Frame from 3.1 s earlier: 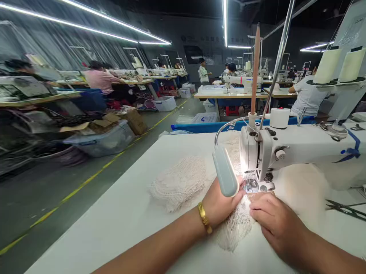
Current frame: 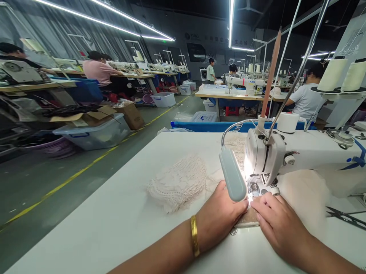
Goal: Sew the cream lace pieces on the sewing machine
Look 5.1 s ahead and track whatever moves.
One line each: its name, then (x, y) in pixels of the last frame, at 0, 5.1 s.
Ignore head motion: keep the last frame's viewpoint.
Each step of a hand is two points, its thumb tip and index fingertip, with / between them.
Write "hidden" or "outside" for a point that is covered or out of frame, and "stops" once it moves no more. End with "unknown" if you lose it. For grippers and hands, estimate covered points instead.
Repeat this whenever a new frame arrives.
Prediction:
left hand: (244, 204)/(249, 211) (187, 177)/(186, 185)

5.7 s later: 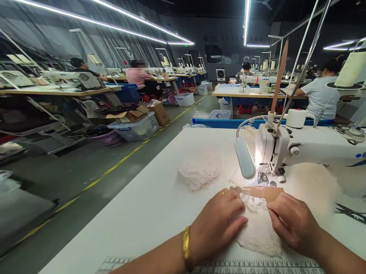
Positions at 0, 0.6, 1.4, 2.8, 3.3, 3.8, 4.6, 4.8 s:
cream lace piece: (257, 227) (255, 222) (263, 214) (232, 220) (242, 210) (248, 209) (252, 208) (252, 207)
left hand: (244, 219)/(242, 217) (245, 201)/(244, 209) (263, 196)/(262, 198) (251, 199)/(241, 205) (258, 192)/(249, 187) (250, 182)/(249, 186) (247, 190)/(249, 198) (252, 195)/(253, 196)
right hand: (273, 212)/(267, 215) (268, 210)/(264, 217) (264, 202)/(268, 209) (258, 214)/(266, 226) (271, 202)/(262, 205) (274, 207)/(258, 204) stops

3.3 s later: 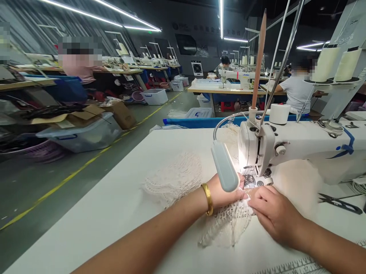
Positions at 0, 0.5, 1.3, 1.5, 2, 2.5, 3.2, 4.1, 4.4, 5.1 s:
cream lace piece: (229, 221) (236, 219) (240, 216) (240, 215) (240, 211) (240, 204) (241, 200) (244, 192) (245, 192) (244, 186)
left hand: (246, 196)/(236, 193) (236, 187)/(236, 192) (233, 198)/(236, 206) (239, 201)/(240, 202) (240, 201)/(243, 198) (240, 197)/(244, 190) (238, 194)/(246, 188) (239, 192)/(243, 201) (240, 196)/(242, 209) (242, 190)/(244, 198)

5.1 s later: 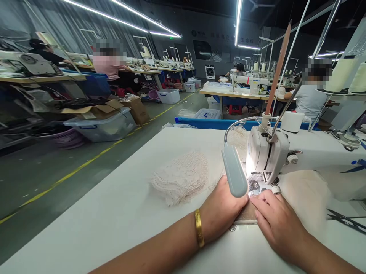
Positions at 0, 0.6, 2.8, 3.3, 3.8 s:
cream lace piece: (249, 192) (249, 190) (234, 180) hidden hidden
cream lace piece: hidden hidden (177, 187) (207, 225) (252, 243)
left hand: (247, 196)/(249, 205) (246, 193)/(246, 202) (174, 179)/(174, 181) (214, 204)/(209, 211) (254, 210)/(248, 217)
right hand: (262, 209)/(256, 215) (261, 206)/(252, 205) unknown

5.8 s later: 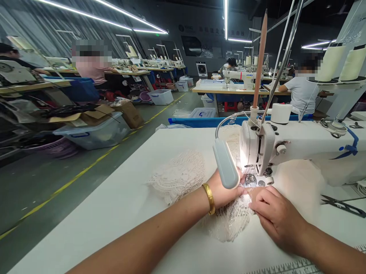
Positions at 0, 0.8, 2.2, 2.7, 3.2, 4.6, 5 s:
cream lace piece: (232, 217) (234, 215) (241, 203) (245, 199) (246, 193) (245, 185) (245, 184)
left hand: (244, 185)/(236, 186) (241, 185)/(240, 191) (243, 196)/(246, 188) (241, 194)/(245, 200) (241, 195)/(246, 203) (241, 191)/(245, 196) (241, 191)/(245, 197)
right hand: (263, 211)/(250, 214) (263, 212)/(247, 214) (261, 206)/(249, 209) (259, 206)/(250, 209) (257, 205)/(245, 192) (258, 200)/(250, 200) (258, 200)/(251, 202)

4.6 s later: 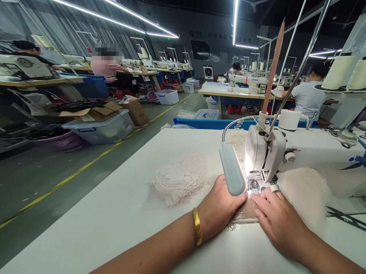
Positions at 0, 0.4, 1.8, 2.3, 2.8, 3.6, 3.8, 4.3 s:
cream lace piece: (248, 190) (248, 190) (233, 181) hidden hidden hidden hidden hidden
cream lace piece: hidden hidden hidden (177, 183) (199, 200) (249, 238) (258, 251) (249, 240)
left hand: (244, 197)/(248, 203) (244, 197)/(248, 203) (168, 177)/(175, 173) (155, 169)/(165, 171) unknown

